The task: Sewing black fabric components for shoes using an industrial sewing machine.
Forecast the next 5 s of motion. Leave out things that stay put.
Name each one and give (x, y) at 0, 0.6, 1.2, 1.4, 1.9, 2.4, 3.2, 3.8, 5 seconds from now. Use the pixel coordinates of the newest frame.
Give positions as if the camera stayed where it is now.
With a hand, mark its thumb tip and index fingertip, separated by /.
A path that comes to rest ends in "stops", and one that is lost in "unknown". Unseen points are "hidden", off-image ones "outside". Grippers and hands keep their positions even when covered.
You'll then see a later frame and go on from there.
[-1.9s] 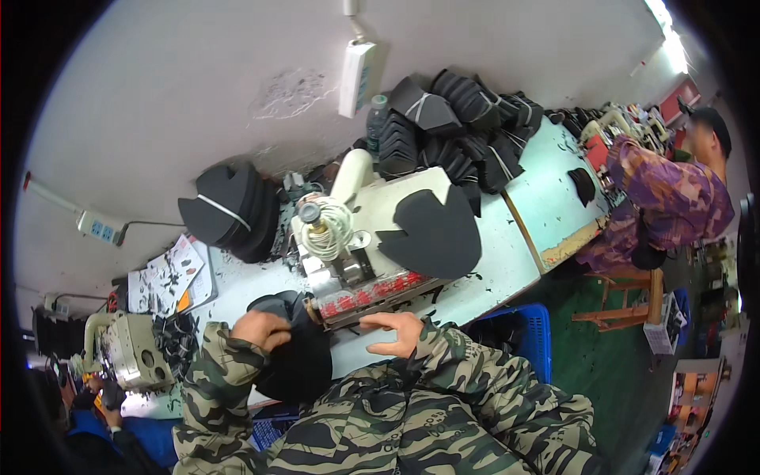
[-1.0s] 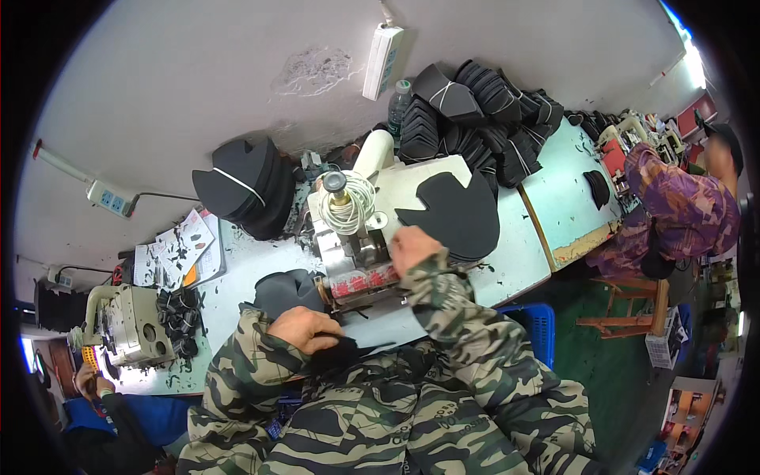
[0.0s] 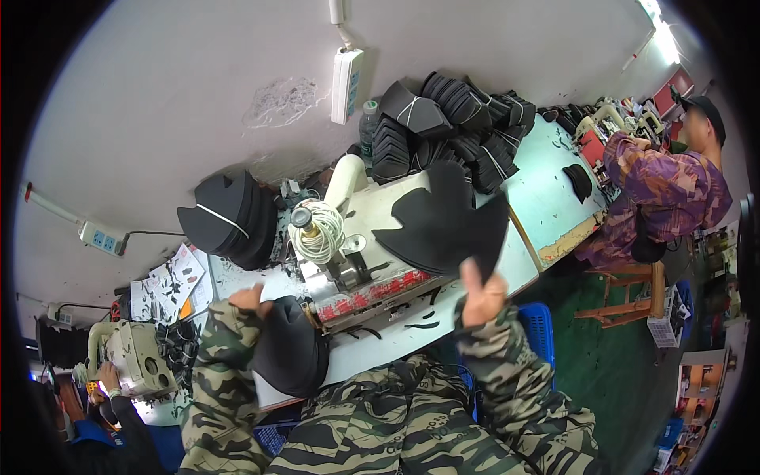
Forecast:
black shoe upper piece: (451, 226) (436, 232) (436, 232) hidden hidden hidden hidden hidden hidden
black shoe upper piece: (289, 347) (354, 337) (371, 313) (444, 218) (436, 233) (436, 233) hidden hidden hidden
black shoe upper piece: hidden hidden hidden (289, 347) (306, 369) (356, 322) (432, 229) (432, 229) hidden
black shoe upper piece: hidden hidden hidden hidden hidden hidden (288, 347) (351, 326) (446, 218)
left hand: (269, 303)/(260, 288) (320, 319)/(321, 316) (316, 282)/(313, 287) (269, 322)/(263, 309) (309, 355)/(312, 350) (326, 284)/(321, 286) (266, 333)/(258, 322) (327, 285)/(322, 291) (323, 291)/(321, 294)
right hand: (463, 265)/(456, 247) (374, 341)/(364, 329) (388, 331)/(379, 317) (464, 251)/(464, 228) (370, 360)/(357, 318) (373, 305)/(370, 304) (413, 287)/(409, 262) (374, 306)/(369, 305) (375, 304)/(372, 299)

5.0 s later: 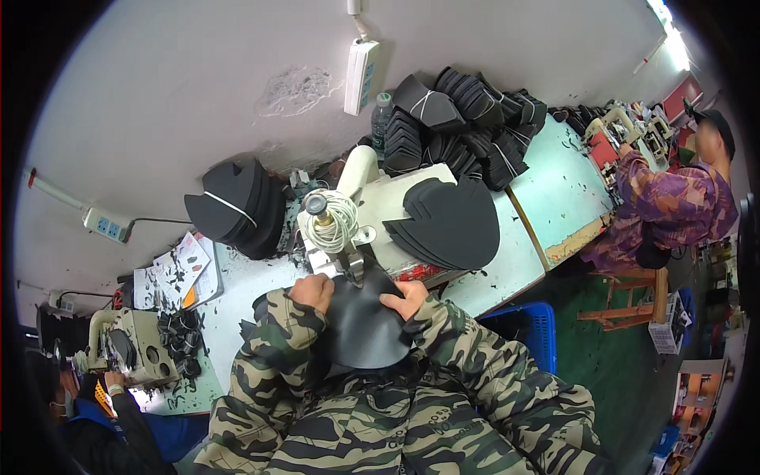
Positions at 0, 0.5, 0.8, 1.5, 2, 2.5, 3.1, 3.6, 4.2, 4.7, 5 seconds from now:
black shoe upper piece: (366, 318) (446, 246) (462, 225) (462, 225) hidden hidden hidden hidden hidden hidden hidden
black shoe upper piece: hidden (295, 339) (298, 338) (362, 322) (463, 221) (459, 225) (459, 225) hidden hidden hidden hidden
black shoe upper piece: hidden hidden hidden hidden (300, 339) (301, 355) (364, 314) (466, 222) (475, 223) stops
black shoe upper piece: hidden hidden hidden hidden hidden hidden hidden (294, 339) (361, 323) (370, 315) (422, 267)
left hand: (330, 283)/(327, 285) (277, 291)/(274, 279) (271, 317)/(265, 305) (327, 285)/(323, 291) (286, 285)/(281, 277) (284, 339)/(285, 334) (332, 275)/(327, 281) (272, 319)/(269, 303) (327, 314)/(328, 316) (346, 270)/(341, 271) (290, 280)/(286, 275)
right hand: (382, 297)/(379, 291) (470, 259)/(461, 254) (407, 300)/(407, 277) (375, 303)/(372, 299) (471, 261)/(467, 241) (373, 342)/(364, 313) (384, 297)/(380, 298) (485, 249)/(491, 224) (384, 328)/(377, 316) (385, 310)/(379, 311) (439, 289)/(434, 271)

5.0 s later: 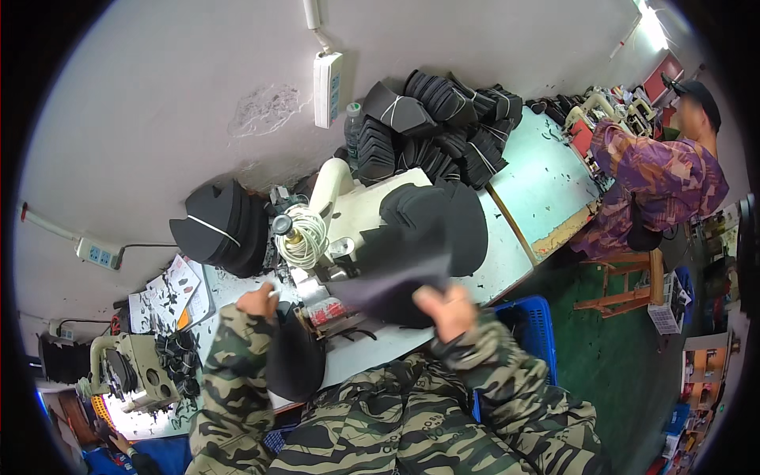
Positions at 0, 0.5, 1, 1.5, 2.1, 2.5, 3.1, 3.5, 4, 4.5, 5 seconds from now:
black shoe upper piece: (401, 273) (439, 228) (439, 228) hidden hidden hidden hidden hidden hidden hidden hidden
black shoe upper piece: (293, 356) (331, 362) (351, 326) (436, 226) (439, 230) (439, 230) hidden hidden hidden hidden hidden
black shoe upper piece: hidden hidden hidden (287, 351) (349, 332) (346, 328) (438, 228) (438, 228) (438, 228) (438, 228) hidden
black shoe upper piece: hidden hidden hidden hidden hidden hidden (288, 351) (288, 352) (351, 335) (347, 332) (438, 226)
left hand: (275, 296)/(270, 291) (307, 364)/(311, 355) (321, 287)/(318, 291) (260, 325)/(254, 310) (312, 321)/(313, 323) (319, 287)/(316, 289) (261, 332)/(256, 322) (258, 336)/(252, 322) (311, 319)/(312, 318) (319, 283)/(314, 289) (266, 337)/(261, 322)
right hand: (419, 295)/(413, 277) (367, 356)/(356, 323) (363, 314)/(358, 309) (454, 254)/(455, 227) (369, 332)/(367, 325) (363, 322)/(358, 321) (444, 281)/(442, 252) (398, 291)/(396, 265) (371, 330)/(367, 327) (358, 345)/(354, 355) (437, 279)/(434, 253)

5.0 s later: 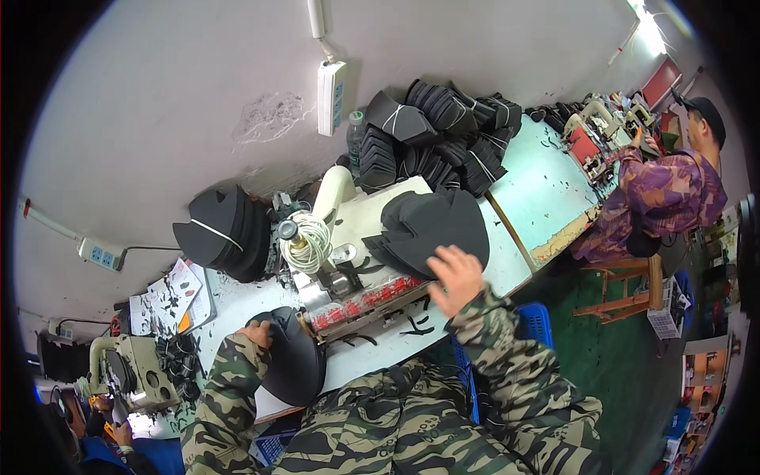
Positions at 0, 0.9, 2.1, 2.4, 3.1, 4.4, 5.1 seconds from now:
black shoe upper piece: (291, 356) (349, 333) (441, 239) (441, 239) hidden hidden hidden
black shoe upper piece: hidden hidden (356, 345) (350, 334) (441, 236) (441, 236) hidden
black shoe upper piece: hidden hidden hidden hidden (291, 355) (350, 333) (447, 241)
left hand: (268, 342)/(263, 327) (315, 300)/(311, 302) (332, 335)/(333, 332) (316, 304)/(311, 307) (268, 350)/(259, 330) (319, 291)/(319, 297) (269, 346)/(264, 328)
right hand: (436, 285)/(433, 260) (363, 320)/(361, 318) (380, 359)/(366, 342) (363, 324)/(361, 319) (451, 283)/(453, 254) (361, 347)/(355, 359) (381, 334)/(393, 318)

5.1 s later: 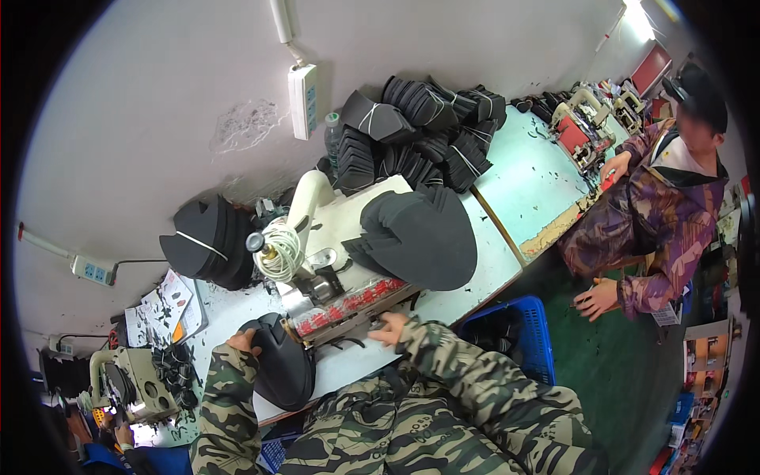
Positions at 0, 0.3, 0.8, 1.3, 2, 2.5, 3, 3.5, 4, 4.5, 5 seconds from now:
black shoe upper piece: (284, 362) (284, 362) (284, 362) (284, 362) (284, 362) (284, 362) (284, 362) (284, 362) (284, 362) (377, 372) (277, 366)
left hand: (259, 352)/(254, 334) (252, 355)/(248, 337) (259, 345)/(256, 326) (274, 276)/(284, 278) (262, 283)/(271, 290) (265, 285)/(275, 294) (262, 288)/(264, 284) (262, 355)/(258, 332) (255, 351)/(250, 336) (343, 375)/(346, 371) (256, 355)/(252, 335)
right hand: (369, 336)/(381, 319) (354, 338)/(364, 323) (364, 327)/(379, 316) (448, 56)/(441, 75) (498, 279)/(474, 272) (454, 255)/(458, 252) (364, 333)/(369, 331) (367, 331)/(375, 316) (395, 329)/(397, 327) (392, 383)/(383, 369) (401, 375)/(398, 371)

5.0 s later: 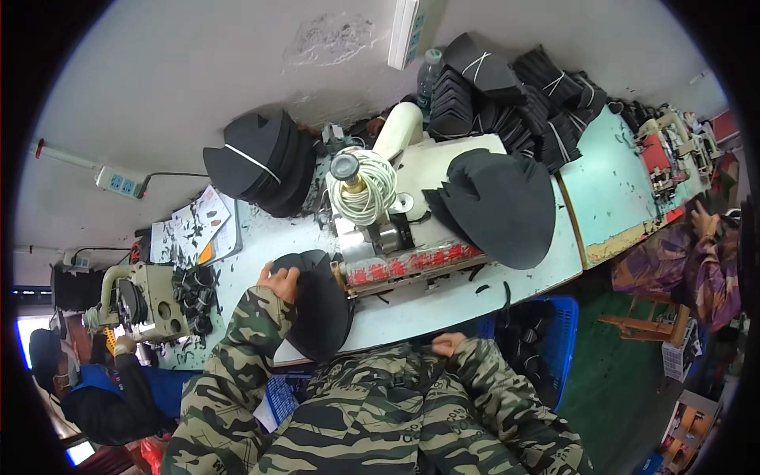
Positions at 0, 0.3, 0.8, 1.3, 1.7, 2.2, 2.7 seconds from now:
black shoe upper piece: (316, 306) (389, 318) (394, 295) (524, 204) (517, 211) (517, 211) hidden
black shoe upper piece: hidden hidden hidden (321, 302) (366, 336) (394, 293) (521, 207)
left hand: (295, 289)/(296, 267) (359, 293)/(366, 285) (372, 242)/(367, 245) (297, 284)/(294, 268) (344, 319)/(349, 312) (373, 238)/(367, 241) (305, 288)/(303, 267)
right hand: (439, 344)/(436, 338) (411, 340)/(404, 309) (409, 306)/(403, 308) (531, 266)/(538, 232) (409, 348)/(404, 300) (416, 290)/(409, 287) (530, 262)/(536, 229)

